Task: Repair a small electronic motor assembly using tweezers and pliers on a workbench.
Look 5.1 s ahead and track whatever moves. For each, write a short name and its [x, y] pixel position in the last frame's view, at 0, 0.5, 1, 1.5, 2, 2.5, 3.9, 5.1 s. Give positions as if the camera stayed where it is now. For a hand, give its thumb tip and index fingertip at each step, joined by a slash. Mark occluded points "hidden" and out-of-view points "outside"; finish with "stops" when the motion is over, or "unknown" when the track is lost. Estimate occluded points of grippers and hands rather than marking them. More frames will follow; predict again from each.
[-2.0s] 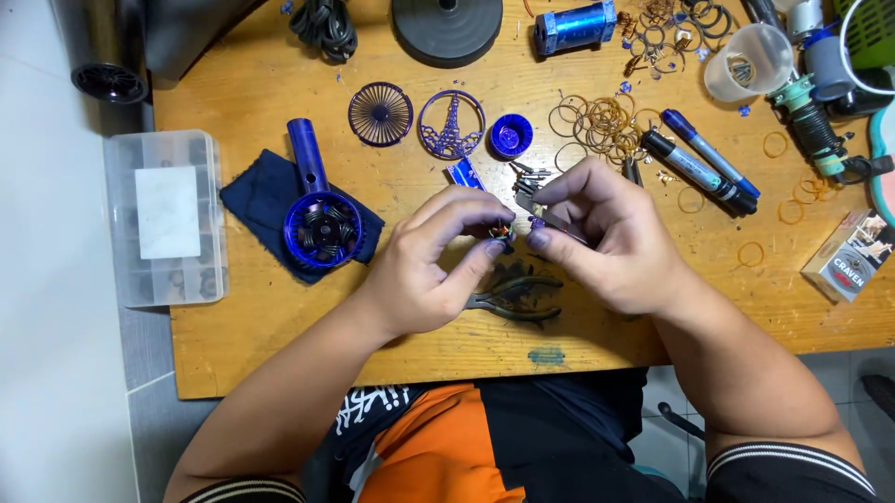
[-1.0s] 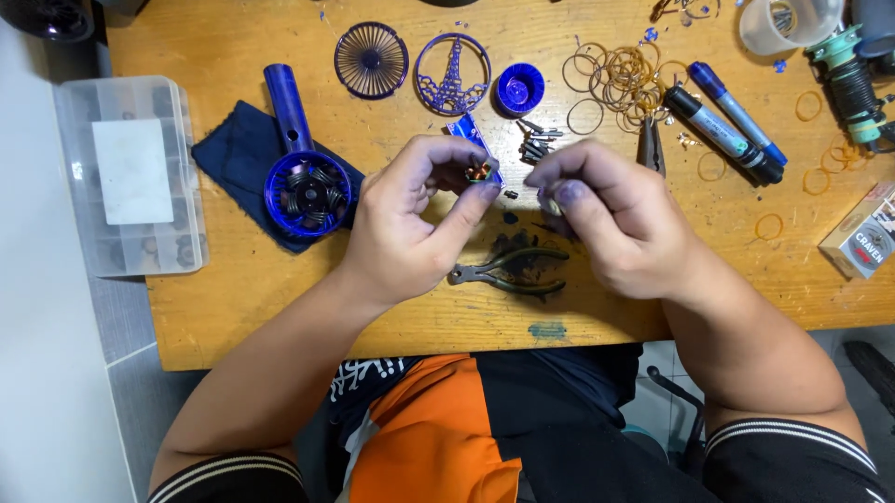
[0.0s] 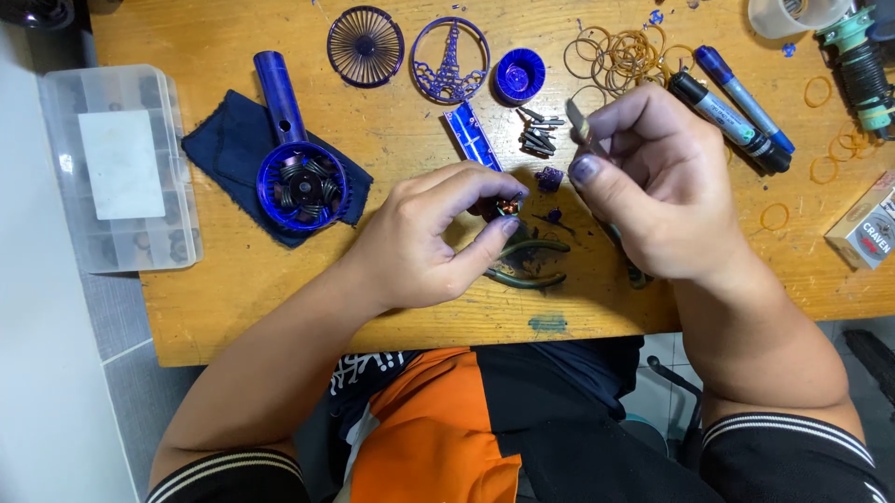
small copper-wound motor armature: [506, 207] [502, 200] [509, 194] [501, 206] [499, 184] [501, 185] [509, 184] [433, 114]
flat metal tweezers: [586, 133] [567, 156] [559, 164] [551, 157] [564, 181] [551, 191] [574, 164] [516, 252]
left hand: [511, 223]/[518, 195] [506, 214]/[519, 182] [495, 200]/[520, 174] [507, 235]/[513, 195] [502, 210]/[508, 171] [498, 210]/[509, 167] [507, 203]/[513, 161] [443, 135]/[426, 97]
right hand: [580, 162]/[593, 136] [584, 161]/[575, 166] [568, 180]/[566, 182] [561, 182]/[565, 155] [546, 198]/[569, 185] [546, 196]/[546, 175] [582, 170]/[572, 158] [516, 254]/[522, 244]

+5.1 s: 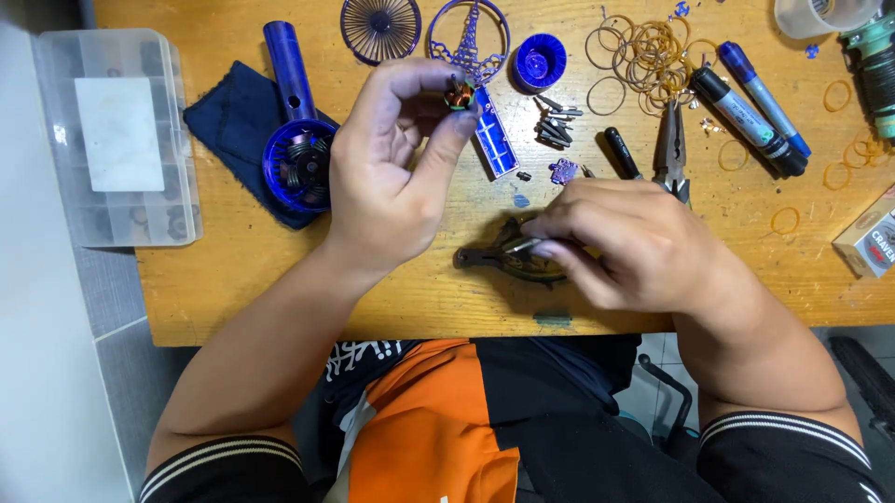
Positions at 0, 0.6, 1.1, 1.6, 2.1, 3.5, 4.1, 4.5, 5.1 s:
small copper-wound motor armature: [460, 96] [474, 104] [481, 112] [483, 115] [496, 132] [516, 213] [513, 224] [508, 196] [510, 173]
flat metal tweezers: [534, 245] [521, 260] [532, 243] [533, 242] [526, 238] [578, 200] [560, 236] [542, 254] [567, 185]
left hand: [469, 120]/[454, 78] [481, 125]/[470, 89] [487, 131]/[480, 101] [487, 133]/[481, 105] [498, 147]/[498, 120] [525, 235]/[525, 206] [519, 250]/[523, 217] [514, 212]/[524, 187] [513, 188]/[518, 161]
right hand: [535, 247]/[541, 237] [519, 278]/[539, 254] [543, 253]/[545, 241] [541, 263]/[556, 223] [546, 236]/[523, 223] [588, 193]/[577, 195] [574, 250]/[561, 236] [554, 262]/[538, 248] [566, 180]/[578, 186]

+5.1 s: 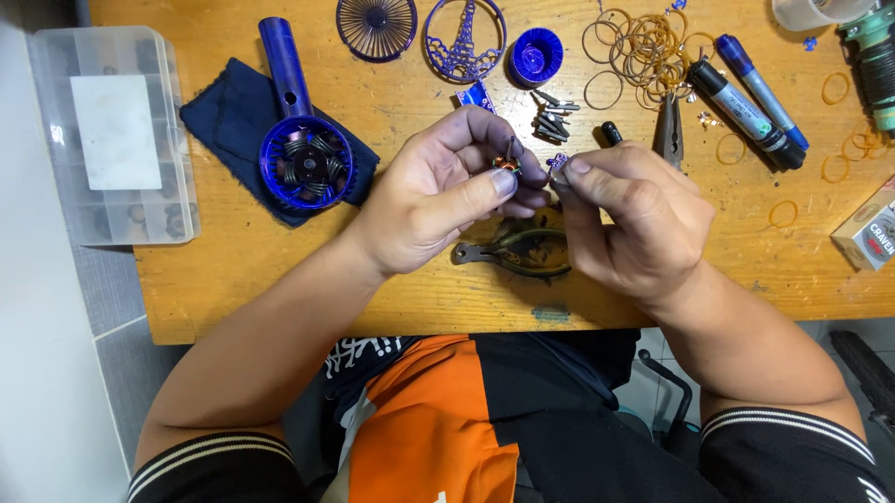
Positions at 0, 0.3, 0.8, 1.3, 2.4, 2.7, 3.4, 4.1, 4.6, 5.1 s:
small copper-wound motor armature: [506, 166] [513, 189] [518, 201] [513, 167] [521, 198] [523, 203] [521, 196] [519, 168] [509, 158] [528, 198]
flat metal tweezers: [564, 177] [565, 147] [562, 174] [560, 199] [558, 194] [559, 160] [548, 164] [550, 155] [536, 165] [536, 230]
left hand: [509, 181]/[514, 154] [523, 207]/[531, 172] [524, 212]/[530, 188] [520, 178]/[522, 154] [520, 211]/[530, 188] [528, 207]/[540, 188] [524, 204]/[537, 180] [519, 182]/[534, 155] [519, 172]/[517, 150] [531, 209]/[549, 187]
right hand: [563, 173]/[574, 179] [571, 149]/[578, 152] [541, 189]/[550, 196] [571, 182]/[571, 201] [571, 201]/[567, 194] [556, 162]/[560, 162] [555, 174]/[558, 157] [564, 160]/[564, 158] [545, 163]/[556, 152] [557, 233]/[554, 224]

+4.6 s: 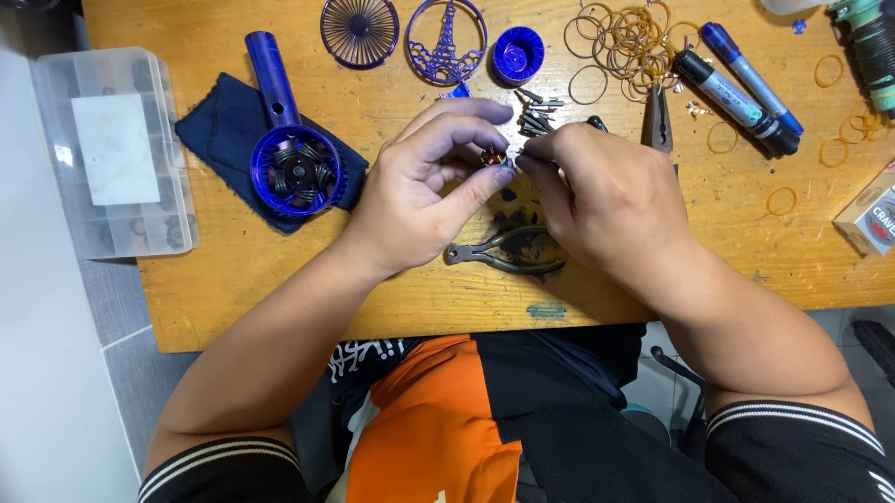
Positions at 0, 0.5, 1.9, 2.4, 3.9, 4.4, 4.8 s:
small copper-wound motor armature: [494, 158] [516, 197] [501, 172] [500, 173] [511, 184] [504, 175] [502, 169]
flat metal tweezers: [524, 163] [524, 228] [556, 133] [542, 175] [542, 138] [539, 153] [549, 170]
left hand: [505, 172]/[501, 150] [519, 207]/[536, 185] [509, 195]/[523, 159] [500, 180]/[518, 150] [507, 193]/[533, 169] [499, 177]/[529, 151] [499, 170]/[521, 144]
right hand: [533, 161]/[543, 150] [545, 231]/[543, 222] [569, 141]/[576, 127] [536, 189]/[536, 170] [552, 149]/[536, 142] [547, 164]/[542, 142] [553, 176]/[549, 166]

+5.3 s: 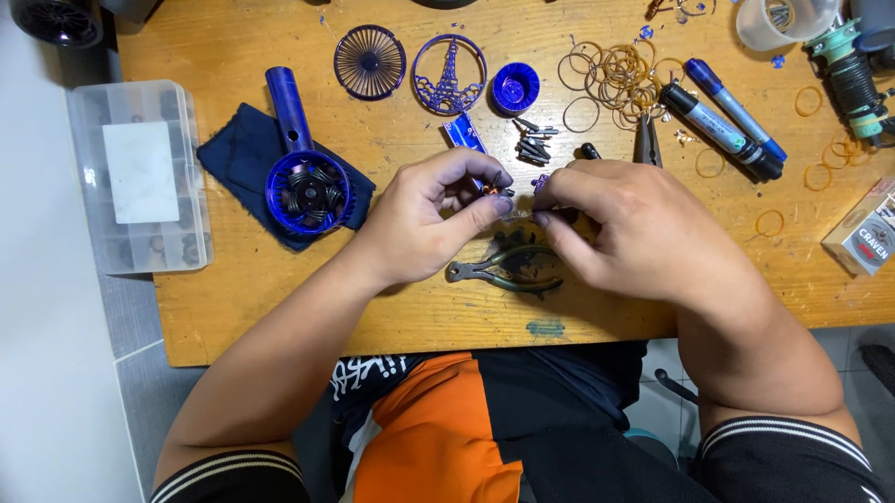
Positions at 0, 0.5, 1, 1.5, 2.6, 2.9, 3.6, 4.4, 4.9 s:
small copper-wound motor armature: [494, 193] [489, 179] [491, 199] [482, 184] [484, 185] [483, 205] [476, 202] [480, 184] [484, 184]
flat metal tweezers: [537, 212] [552, 149] [538, 159] [520, 193] [569, 124] [556, 137] [541, 151] [540, 164] [551, 157]
left hand: [495, 201]/[504, 180] [489, 192]/[503, 160] [492, 206]/[518, 193] [483, 204]/[502, 178] [501, 204]/[513, 174] [500, 206]/[529, 166] [500, 206]/[501, 179] [499, 193]/[506, 166] [500, 197]/[505, 165]
right hand: [545, 224]/[549, 215] [552, 159]/[537, 130] [541, 173]/[525, 147] [540, 213]/[519, 185] [580, 131]/[563, 114] [573, 137]/[568, 148] [547, 165]/[538, 146] [552, 171]/[548, 161] [580, 164]/[551, 158]

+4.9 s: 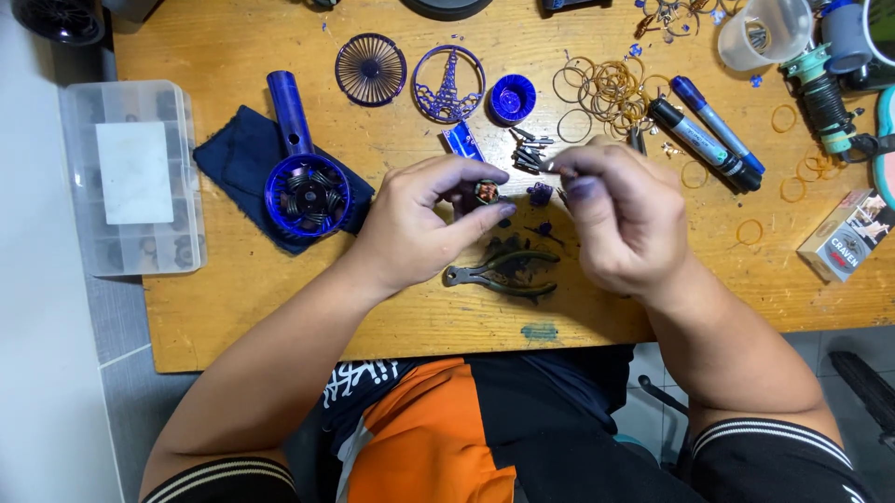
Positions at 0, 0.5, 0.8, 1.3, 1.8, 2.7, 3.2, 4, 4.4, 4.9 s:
small copper-wound motor armature: [485, 191] [495, 193] [479, 190] [480, 181] [483, 189] [485, 195] [478, 200] [502, 214] [485, 192] [493, 188]
flat metal tweezers: [551, 166] [569, 136] [556, 138] [545, 145] [512, 204] [535, 149] [542, 157] [558, 132] [512, 215] [599, 114]
left hand: [501, 205]/[506, 174] [496, 211]/[500, 176] [493, 214]/[507, 181] [493, 197]/[510, 166] [495, 204]/[516, 170] [505, 229]/[516, 192] [496, 224]/[504, 190] [497, 230]/[514, 204] [482, 205]/[498, 178] [490, 204]/[507, 175]
right hand: [579, 174]/[551, 168] [579, 138]/[572, 140] [576, 139]/[547, 139] [557, 155]/[546, 137] [544, 218]/[520, 204] [545, 160]/[536, 128] [556, 160]/[549, 139] [559, 142]/[568, 108] [526, 238]/[504, 208] [623, 140]/[592, 107]

